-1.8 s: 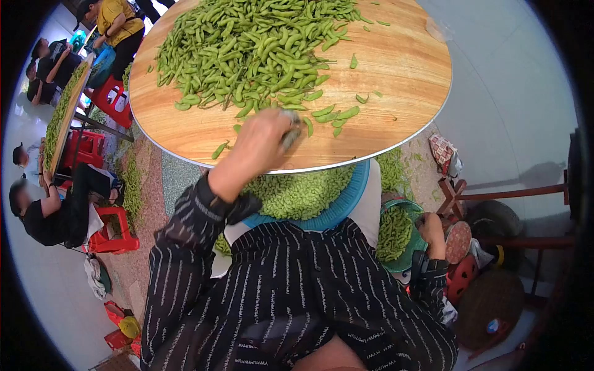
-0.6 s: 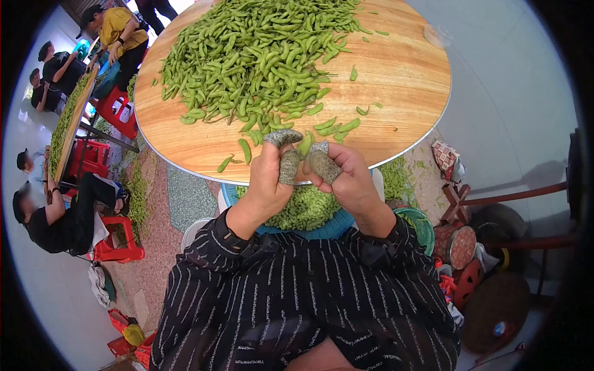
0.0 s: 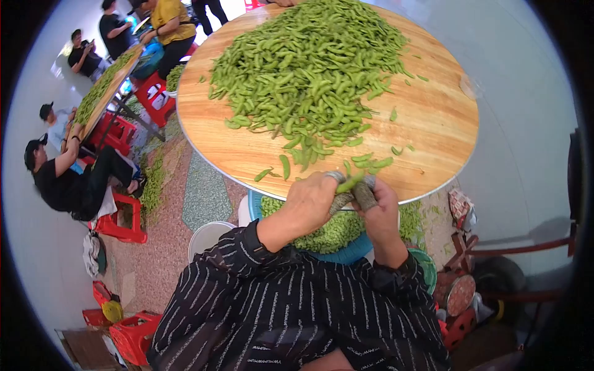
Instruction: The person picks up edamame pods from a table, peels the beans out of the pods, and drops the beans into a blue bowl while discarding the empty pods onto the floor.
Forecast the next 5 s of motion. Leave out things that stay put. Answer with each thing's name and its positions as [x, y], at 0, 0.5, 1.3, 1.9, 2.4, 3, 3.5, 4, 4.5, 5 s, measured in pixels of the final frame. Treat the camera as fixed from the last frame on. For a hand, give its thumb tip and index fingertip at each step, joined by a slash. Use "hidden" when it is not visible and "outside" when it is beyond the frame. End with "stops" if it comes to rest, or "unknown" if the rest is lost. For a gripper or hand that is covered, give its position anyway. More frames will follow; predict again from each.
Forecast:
green edamame pod: [350, 183] [341, 188] [338, 187] [333, 195] [344, 218] hidden hidden hidden hidden hidden
green edamame pod: [381, 163] [381, 163] [381, 163] [381, 163] [381, 163] [399, 154] [375, 170] [355, 188] [358, 194] [354, 198]
left hand: [337, 197]/[338, 179] [325, 182]/[337, 194] [337, 193]/[338, 195] [336, 210]/[336, 198] [315, 228]/[335, 218] [397, 165]/[395, 155] [368, 160]/[368, 152] [344, 198]/[345, 184] [347, 202]/[351, 191] [355, 210]/[352, 200]
right hand: [354, 188]/[349, 181] [346, 198]/[342, 195] [347, 204]/[345, 202] [349, 213]/[346, 208] [360, 233]/[360, 226] [422, 262]/[423, 259] [381, 196]/[375, 179] [372, 193]/[364, 193] [363, 201]/[357, 196] [359, 207]/[352, 200]

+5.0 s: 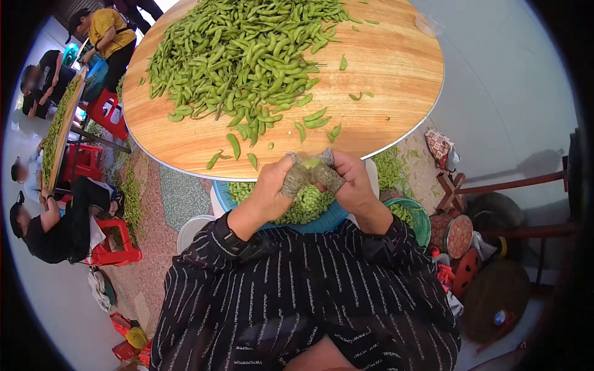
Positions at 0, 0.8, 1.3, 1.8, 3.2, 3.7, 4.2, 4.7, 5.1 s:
green edamame pod: [311, 163] [301, 172] [334, 179] hidden hidden hidden hidden hidden hidden
green edamame pod: [315, 115] [315, 115] [315, 115] [309, 111] [321, 144] [313, 148] [305, 153] [296, 159] [292, 167]
left hand: [313, 177]/[308, 166] [296, 181]/[296, 177] [285, 201]/[299, 187] [303, 116]/[300, 109] [314, 150]/[312, 150] [310, 160]/[307, 154] [286, 147]/[295, 160] [297, 161]/[296, 163] [290, 168]/[293, 168]
right hand: [316, 172]/[307, 166] [310, 181]/[307, 180] [343, 183]/[343, 177] [412, 209]/[412, 204] [331, 156]/[325, 155] [326, 154]/[323, 152] [312, 161]/[306, 159] [304, 172]/[302, 170] [304, 182]/[307, 175]

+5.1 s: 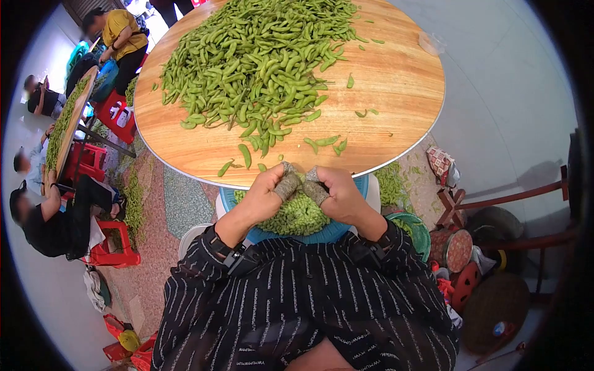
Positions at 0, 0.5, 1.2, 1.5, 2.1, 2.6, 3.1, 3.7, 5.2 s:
green edamame pod: [327, 141] [327, 141] [327, 141] [332, 139] [334, 156] [330, 161] [330, 162] [323, 167] hidden
left hand: [301, 178]/[303, 178] [296, 176]/[299, 170] [304, 196]/[306, 191] [324, 146]/[322, 135] [305, 178]/[313, 157] [310, 173]/[313, 160] [304, 177]/[307, 167] [299, 185]/[307, 175] [311, 179]/[307, 168]
right hand: [313, 192]/[315, 185] [309, 190]/[312, 182] [416, 213]/[417, 209] [399, 205]/[400, 203] [339, 168]/[333, 173] [333, 173]/[329, 169] [331, 174]/[327, 174] [322, 177]/[319, 177] [390, 215]/[388, 209]

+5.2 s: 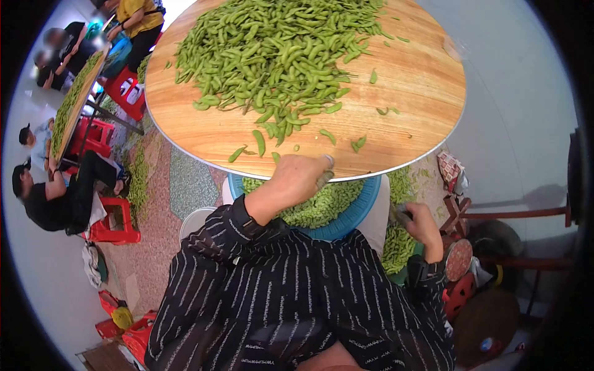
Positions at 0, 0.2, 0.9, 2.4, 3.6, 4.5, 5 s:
green edamame pod: [260, 142] [260, 142] [254, 138] [319, 168] [322, 161] [315, 163] [314, 169]
left hand: [327, 174]/[324, 162] [312, 193]/[324, 179] [243, 144]/[248, 134] [310, 178]/[317, 172] [314, 179]/[310, 168] [313, 168]/[315, 162] [305, 180]/[311, 169]
right hand: [401, 218]/[399, 212] [416, 234]/[419, 228] [375, 207]/[375, 201] [327, 173]/[319, 168] [328, 169]/[321, 168] [322, 175]/[320, 174] [323, 174]/[320, 175]

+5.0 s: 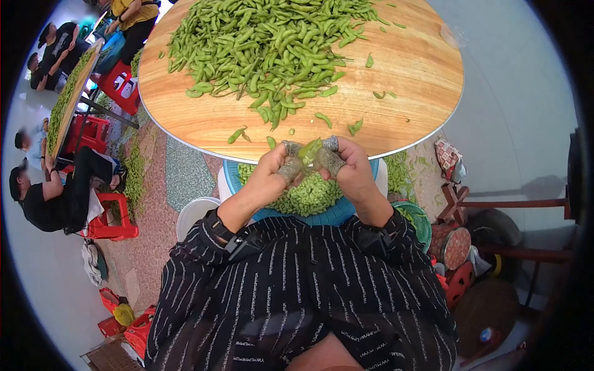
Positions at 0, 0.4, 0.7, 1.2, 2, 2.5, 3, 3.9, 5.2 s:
green edamame pod: [310, 152] [306, 166] [302, 182] [313, 184] hidden hidden hidden hidden hidden
green edamame pod: [236, 135] [236, 135] [236, 135] [236, 135] [233, 125] [252, 123] [309, 144] [312, 150] [304, 176]
left hand: [301, 163]/[306, 152] [305, 175]/[313, 163] [303, 186]/[312, 178] [298, 194]/[301, 187] [219, 137]/[217, 131] [249, 128]/[246, 124] [296, 153]/[298, 150] [306, 167]/[305, 151] [299, 191]/[302, 183]
right hand: [319, 157]/[317, 157] [313, 173]/[311, 164] [314, 188]/[309, 177] [322, 182]/[317, 175] [380, 192]/[377, 186] [319, 164]/[312, 157] [315, 158]/[311, 155] [316, 160]/[313, 161] [316, 187]/[311, 181]

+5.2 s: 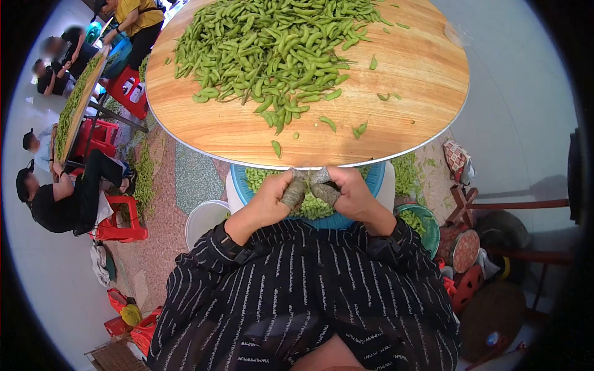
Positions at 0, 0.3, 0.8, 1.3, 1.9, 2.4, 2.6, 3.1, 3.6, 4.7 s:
small green edamame pod: [277, 148] [277, 148] [277, 148] [277, 148] [284, 143] [306, 169] [313, 169] [311, 173] [315, 175] hidden
left hand: [303, 195]/[306, 187] [310, 203]/[313, 191] [305, 191]/[305, 184] [307, 196]/[305, 190] [280, 147]/[278, 139] [303, 169]/[298, 177] [308, 171]/[302, 178] [306, 178]/[305, 179] [315, 176]/[312, 171] [325, 117]/[324, 111]
right hand: [320, 190]/[315, 184] [333, 193]/[326, 186] [321, 194]/[312, 186] [325, 188]/[316, 182] [399, 197]/[398, 190] [317, 176]/[311, 173] [321, 175]/[313, 171] [317, 176]/[312, 172] [321, 181]/[317, 171] [418, 202]/[417, 197]

